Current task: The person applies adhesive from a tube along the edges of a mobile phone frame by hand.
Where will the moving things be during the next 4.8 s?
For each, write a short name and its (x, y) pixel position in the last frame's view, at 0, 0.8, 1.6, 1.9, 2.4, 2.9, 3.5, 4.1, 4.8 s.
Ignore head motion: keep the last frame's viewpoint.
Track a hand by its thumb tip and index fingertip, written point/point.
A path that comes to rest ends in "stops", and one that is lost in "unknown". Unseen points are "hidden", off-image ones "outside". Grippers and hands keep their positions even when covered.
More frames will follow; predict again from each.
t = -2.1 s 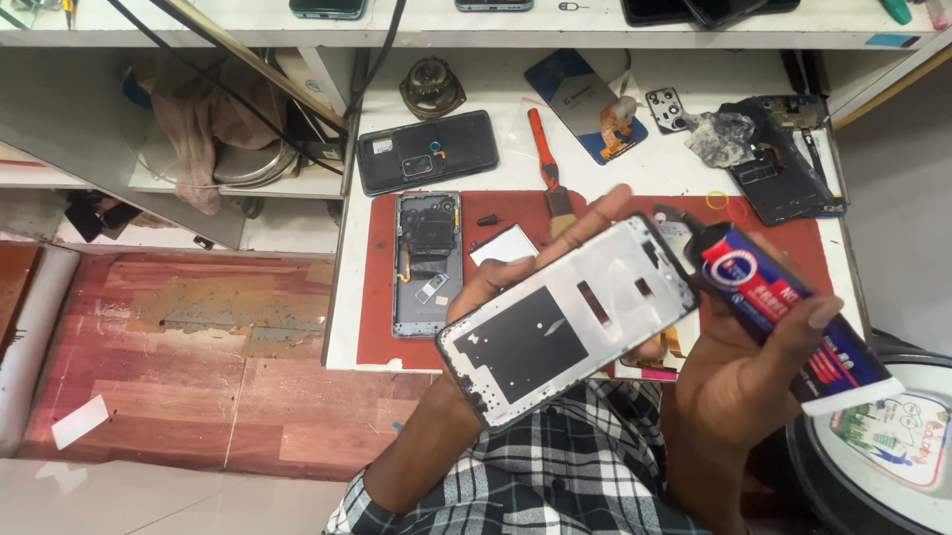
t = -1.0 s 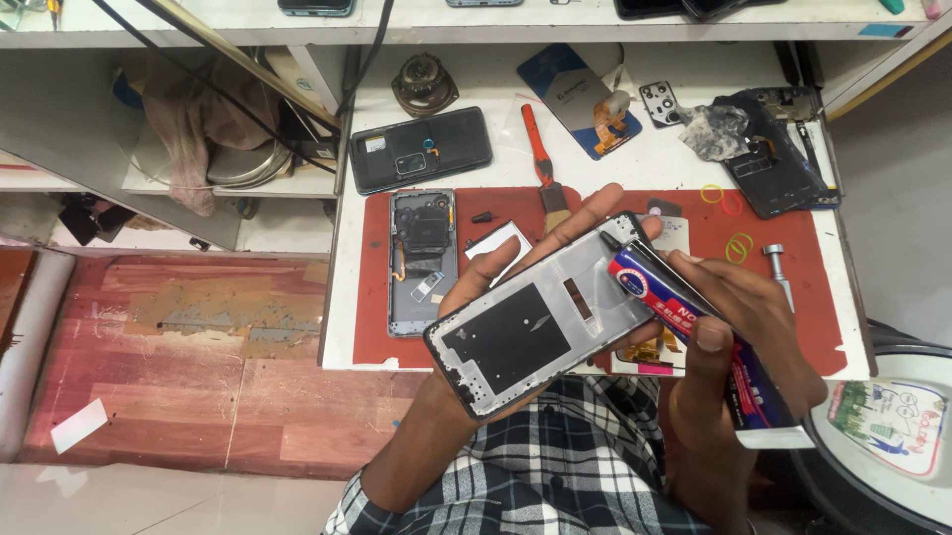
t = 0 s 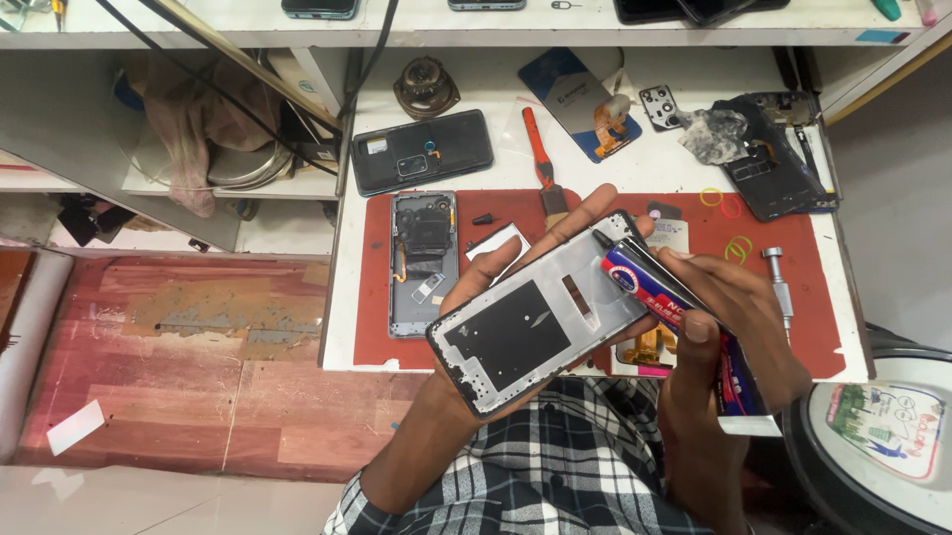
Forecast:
blue and red adhesive tube: (692, 324) (696, 321) (703, 315) (700, 317) (704, 315) (708, 313) stops
right hand: (685, 304)/(677, 259) (695, 296)/(687, 256) (701, 288)/(694, 247) (695, 292)/(688, 257) (704, 292)/(697, 250) (706, 288)/(699, 253) (708, 289)/(700, 252) stops

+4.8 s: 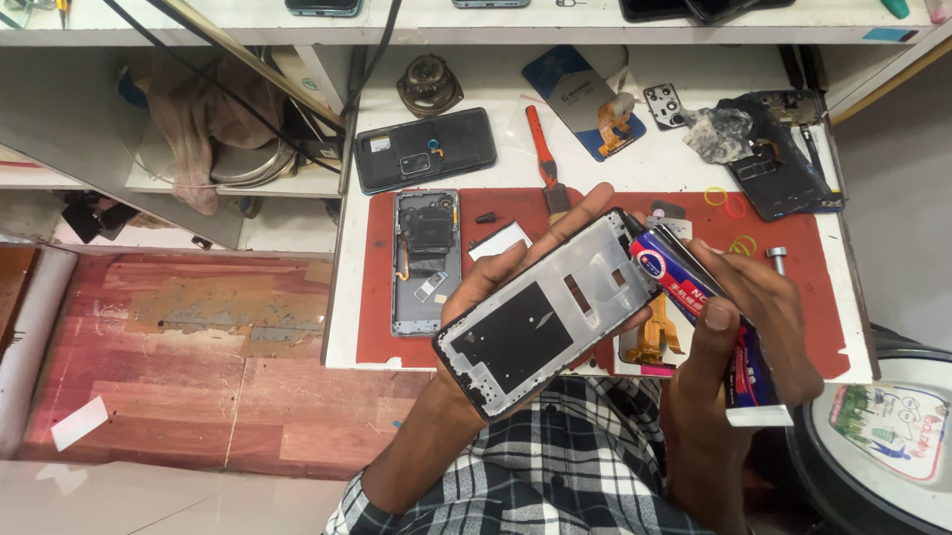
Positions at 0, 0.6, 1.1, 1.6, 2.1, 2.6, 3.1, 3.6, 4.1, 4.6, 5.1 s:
silver and black phone frame: (549, 314) (562, 281) (606, 290) (580, 296) (588, 303) stops
blue and red adhesive tube: (714, 315) (694, 312) (736, 344) (693, 336) (648, 331) (641, 332) (638, 331) (644, 335) stops
left hand: (509, 239)/(598, 198) (548, 286)/(504, 174) (500, 239)/(562, 169) (491, 239)/(559, 174) (507, 246)/(579, 189) (516, 247)/(588, 193) stops
right hand: (714, 293)/(705, 257) (736, 312)/(661, 270) (800, 349)/(731, 280) (703, 342)/(678, 269) (625, 309)/(634, 256) (623, 308)/(629, 258) (623, 311)/(630, 261) (629, 311)/(632, 262) (625, 312)/(632, 262) (631, 311)/(640, 263) (633, 314)/(641, 263)

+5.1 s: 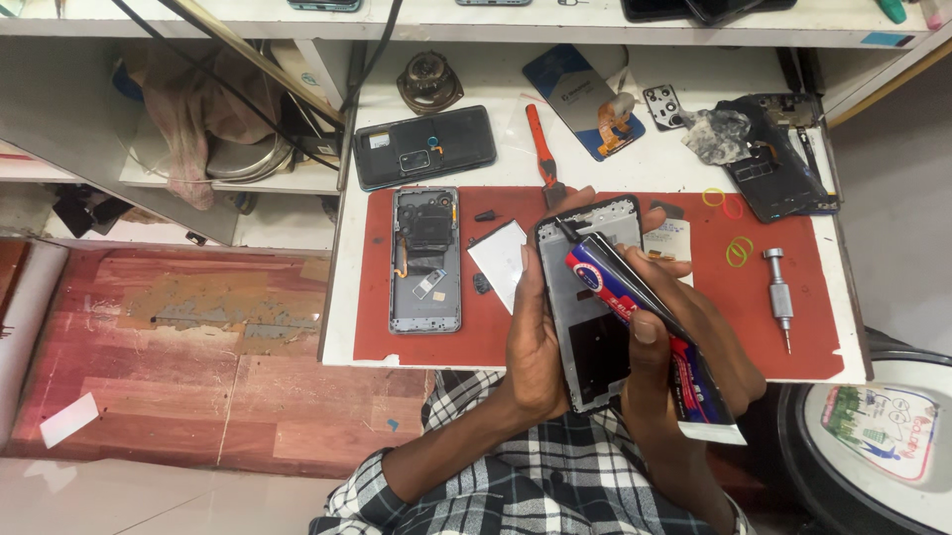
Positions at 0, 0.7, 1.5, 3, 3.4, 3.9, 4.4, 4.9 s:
blue and red adhesive tube: (650, 330) (653, 328) (659, 327) (666, 323) (673, 322) (668, 324) (684, 319) (687, 319)
right hand: (636, 309)/(644, 259) (641, 305)/(648, 263) (649, 303)/(657, 259) (659, 300)/(667, 262) (671, 302)/(674, 258) (662, 301)/(671, 257) (679, 296)/(680, 254) (684, 295)/(684, 253)

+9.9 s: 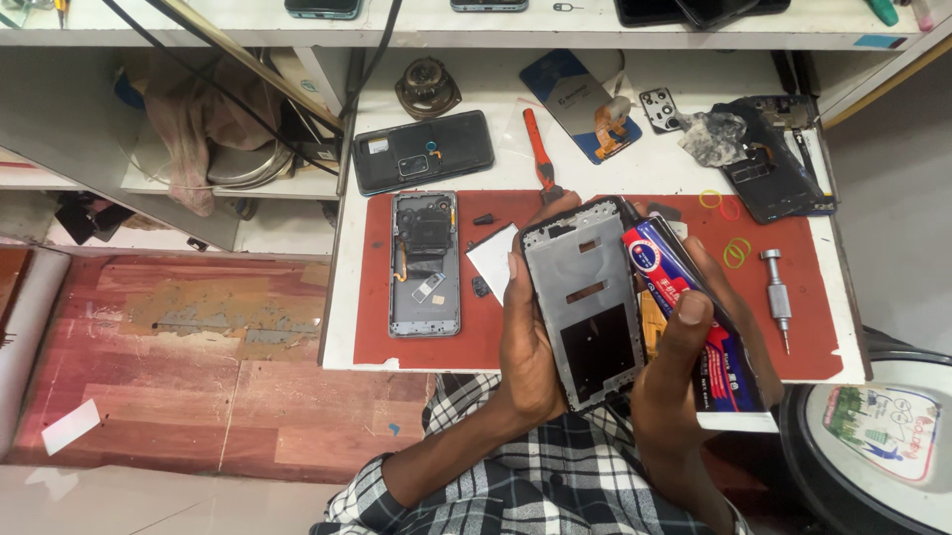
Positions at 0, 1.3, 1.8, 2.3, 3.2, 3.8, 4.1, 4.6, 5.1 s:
silver and black phone frame: (583, 303) (585, 304) (578, 281) (651, 320) (547, 285) (565, 282) stops
blue and red adhesive tube: (696, 317) (692, 323) (737, 318) (834, 265) (833, 304) (596, 367) (585, 366) stops
left hand: (504, 257)/(569, 209) (503, 261)/(565, 209) (501, 269)/(534, 187) (532, 319)/(540, 223) (493, 216)/(584, 185) (534, 223)/(601, 200) (537, 224)/(604, 198) stops
right hand: (692, 295)/(694, 252) (688, 302)/(691, 257) (763, 309)/(717, 271) (868, 277)/(816, 245) (870, 316)/(801, 276) (568, 350)/(569, 304) (555, 353)/(559, 305) (553, 351)/(558, 301) (558, 342)/(563, 298)

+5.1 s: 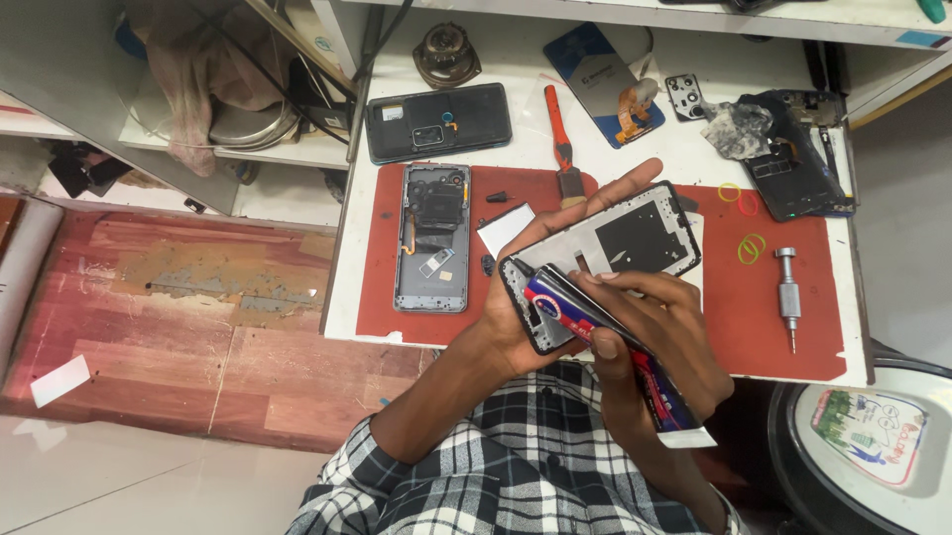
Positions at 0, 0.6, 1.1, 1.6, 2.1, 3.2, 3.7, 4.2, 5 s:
blue and red adhesive tube: (616, 348) (614, 350) (620, 345) (622, 345) (622, 342) (629, 337) stops
right hand: (591, 323)/(596, 278) (589, 325)/(593, 282) (595, 322)/(594, 279) (597, 318)/(598, 277) (598, 318)/(598, 276) (606, 309)/(605, 271) stops

